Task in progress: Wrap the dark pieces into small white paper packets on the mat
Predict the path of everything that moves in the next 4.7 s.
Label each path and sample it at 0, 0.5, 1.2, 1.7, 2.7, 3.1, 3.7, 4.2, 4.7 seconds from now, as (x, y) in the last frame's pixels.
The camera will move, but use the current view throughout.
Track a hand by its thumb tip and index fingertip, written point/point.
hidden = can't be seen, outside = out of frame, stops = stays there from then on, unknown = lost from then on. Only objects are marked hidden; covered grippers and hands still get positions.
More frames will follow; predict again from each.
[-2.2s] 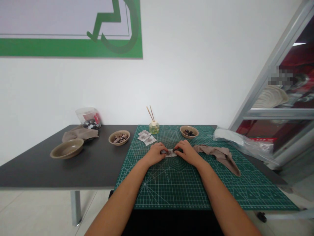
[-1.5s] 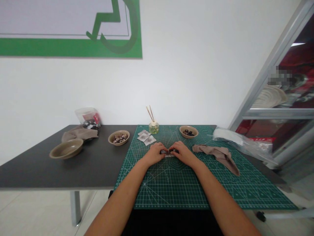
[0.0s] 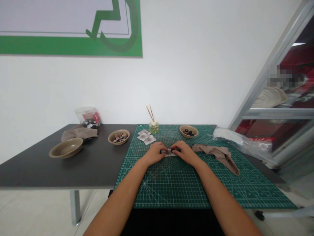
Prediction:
small white paper packet: (169, 153) (169, 153) (170, 152) (169, 153) (168, 153) (169, 153) (168, 153) (166, 153) (181, 141)
small white paper packet: (150, 140) (150, 140) (150, 140) (150, 140) (150, 140) (150, 140) (150, 140) (150, 137) (162, 144)
left hand: (164, 154)/(169, 152) (164, 154)/(169, 152) (164, 154)/(168, 152) (164, 154)/(169, 152) (164, 154)/(169, 152) (164, 154)/(169, 152) (165, 154)/(169, 152) (158, 146)/(158, 139) (164, 151)/(167, 148)
right hand: (174, 151)/(171, 150) (174, 151)/(171, 151) (175, 151)/(173, 150) (174, 152)/(171, 151) (172, 154)/(170, 152) (175, 149)/(175, 150) (172, 151)/(172, 150) (171, 155)/(168, 153) (181, 143)/(181, 143)

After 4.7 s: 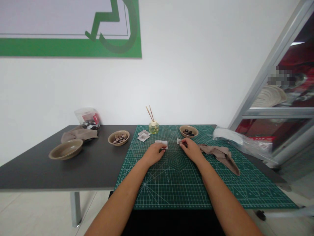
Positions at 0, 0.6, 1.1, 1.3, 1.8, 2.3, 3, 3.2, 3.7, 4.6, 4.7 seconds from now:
small white paper packet: (162, 144) (168, 152) stops
right hand: (181, 144)/(181, 143) (171, 153)/(170, 152) (170, 152)/(170, 151) (171, 152)/(171, 151) (171, 153)/(169, 151) (172, 151)/(171, 150) (172, 152)/(172, 150) (171, 154)/(169, 152) (172, 150)/(170, 149) (173, 153)/(170, 152) (173, 153)/(171, 152)

